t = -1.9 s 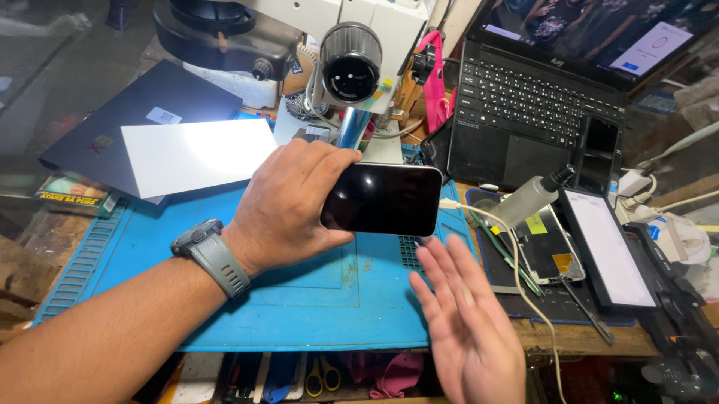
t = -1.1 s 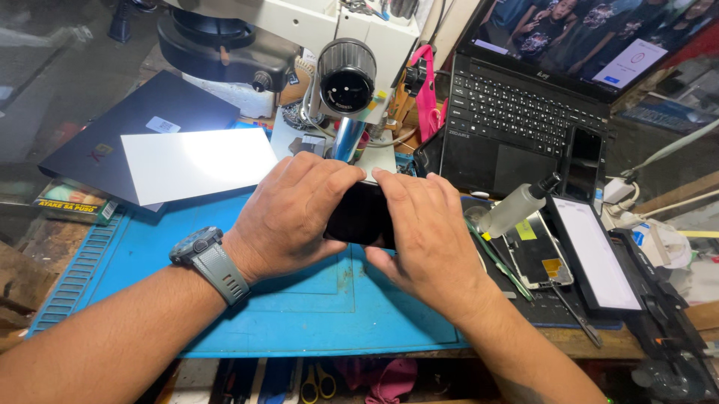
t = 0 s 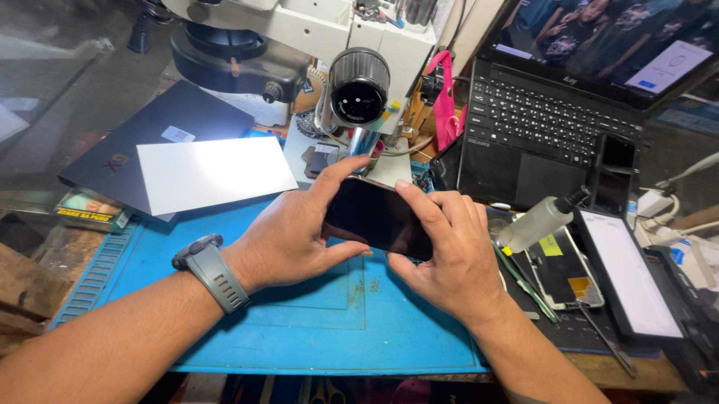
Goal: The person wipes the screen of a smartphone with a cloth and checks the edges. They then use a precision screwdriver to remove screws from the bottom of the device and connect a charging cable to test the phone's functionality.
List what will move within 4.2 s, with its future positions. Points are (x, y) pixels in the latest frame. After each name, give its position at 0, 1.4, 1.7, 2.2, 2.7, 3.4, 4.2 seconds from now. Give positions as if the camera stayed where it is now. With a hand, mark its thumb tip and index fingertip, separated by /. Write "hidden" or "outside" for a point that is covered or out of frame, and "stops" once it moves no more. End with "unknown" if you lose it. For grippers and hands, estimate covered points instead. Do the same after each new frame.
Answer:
black-screen smartphone: (379, 218) (404, 250) (411, 261) (349, 308) (343, 316) (345, 321) (353, 320)
white charging cable: hidden hidden hidden hidden (488, 346) (478, 345) (505, 371)
left hand: (364, 257)/(363, 156) (353, 259)/(374, 210) (357, 274)/(384, 251) (289, 330)/(314, 294) (320, 350)/(323, 317) (324, 354)/(327, 330) (328, 354)/(328, 331)
right hand: (393, 259)/(403, 183) (419, 297)/(401, 222) (416, 303)/(395, 234) (400, 334)/(366, 288) (364, 341)/(367, 311) (358, 347)/(362, 322) (376, 350)/(381, 319)

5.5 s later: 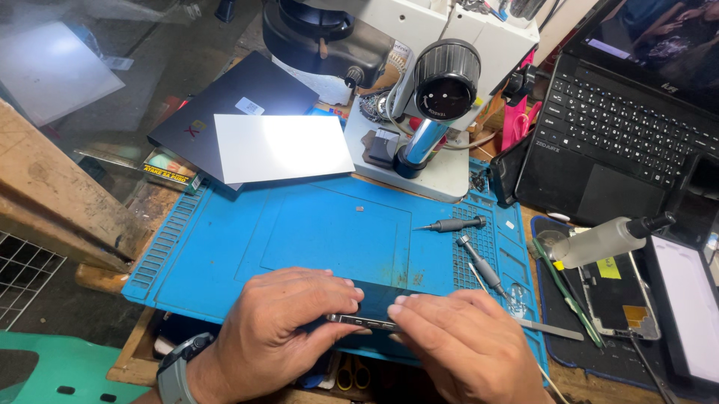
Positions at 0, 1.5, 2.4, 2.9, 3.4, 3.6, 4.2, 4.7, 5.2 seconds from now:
black-screen smartphone: (376, 306) (394, 296) (383, 294) (486, 320) (705, 281) (689, 278) (676, 275) (672, 278) (666, 276)
white charging cable: (550, 385) (576, 395) outside outside outside outside outside outside outside
left hand: (355, 328)/(354, 303) (362, 298)/(370, 275) (359, 302)/(369, 292) (405, 338)/(404, 256) (378, 341)/(374, 265) (380, 344)/(375, 268) (383, 350)/(375, 272) (462, 374)/(468, 289) (613, 266)/(603, 195)
right hand: (409, 334)/(400, 308) (425, 310)/(443, 269) (407, 328)/(411, 271) (497, 369)/(541, 283) (666, 298)/outside (654, 289)/(704, 304) (652, 282)/(694, 304) (646, 282)/(696, 299) (639, 286)/(681, 298)

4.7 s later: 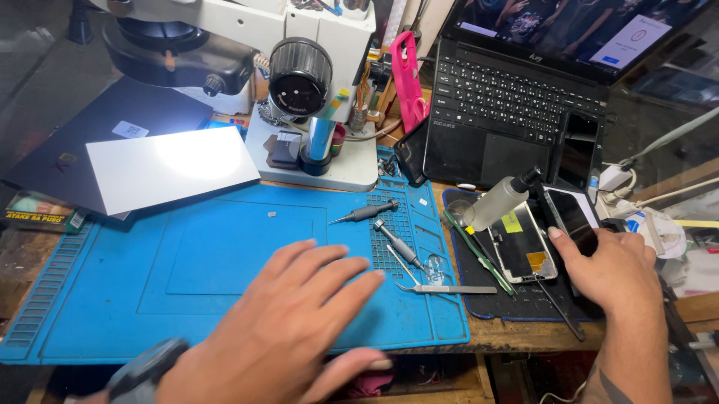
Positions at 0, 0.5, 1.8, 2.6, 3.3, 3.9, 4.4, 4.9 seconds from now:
black-screen smartphone: (573, 223) (567, 223) (586, 221) (525, 321) (392, 296) (362, 291) (359, 294) (354, 289)
white charging cable: (573, 393) (573, 397) (597, 386) (555, 388) (503, 390) (482, 387) stops
phone box with white insert: (568, 240) (568, 240) (590, 250) (533, 338) (403, 305) (369, 299) (366, 302) (360, 300)
clear spray bottle: (499, 202) (507, 195) (493, 187) stops
long black device with orange trim: (611, 270) (611, 270) (611, 270) (611, 270) (630, 279) (636, 282) (625, 280) (629, 283)
left hand: (374, 359)/(368, 275) (513, 224)/(495, 161) (521, 231)/(498, 154) (518, 300)/(531, 292) (378, 275)/(396, 269) (343, 272)/(365, 270) (338, 274)/(362, 269) (333, 272)/(357, 265)
right hand: (553, 232)/(595, 238) (547, 236)/(584, 239) (561, 237)/(597, 219) (544, 363)/(557, 279) (623, 266)/(644, 258) (606, 302)/(648, 250) (603, 299)/(637, 272) (608, 302)/(638, 271)

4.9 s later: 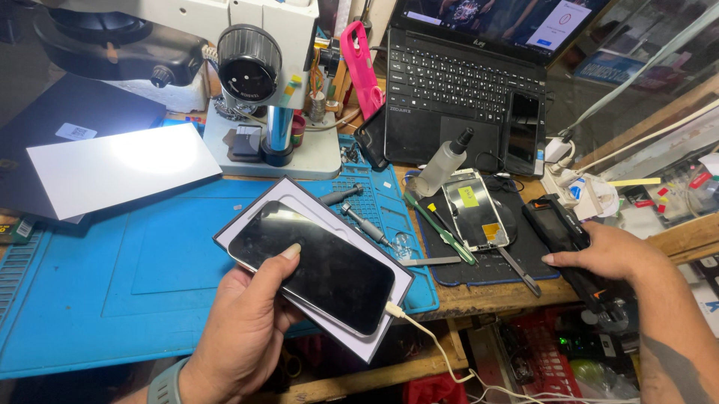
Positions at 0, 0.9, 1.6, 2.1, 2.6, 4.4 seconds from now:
black-screen smartphone: (312, 268) (329, 270) (361, 318) (367, 318) (366, 324) (376, 344)
white charging cable: (438, 346) (462, 357) (438, 401) (442, 398) outside hidden
phone box with white insert: (313, 270) (331, 272) (365, 313) (372, 313) (372, 319) (382, 340)
long black device with orange trim: (566, 241) (584, 247) (582, 239) (576, 236) (581, 241) hidden
left hand: (289, 252)/(314, 246) (308, 255)/(326, 245) (338, 292)/(356, 277) (349, 289)/(364, 281) (347, 296)/(363, 287) (356, 327)/(362, 301)
right hand: (553, 263)/(576, 233) (573, 267)/(597, 242) (561, 247)/(591, 226) (558, 245)/(589, 223) (578, 229)/(616, 195) unknown

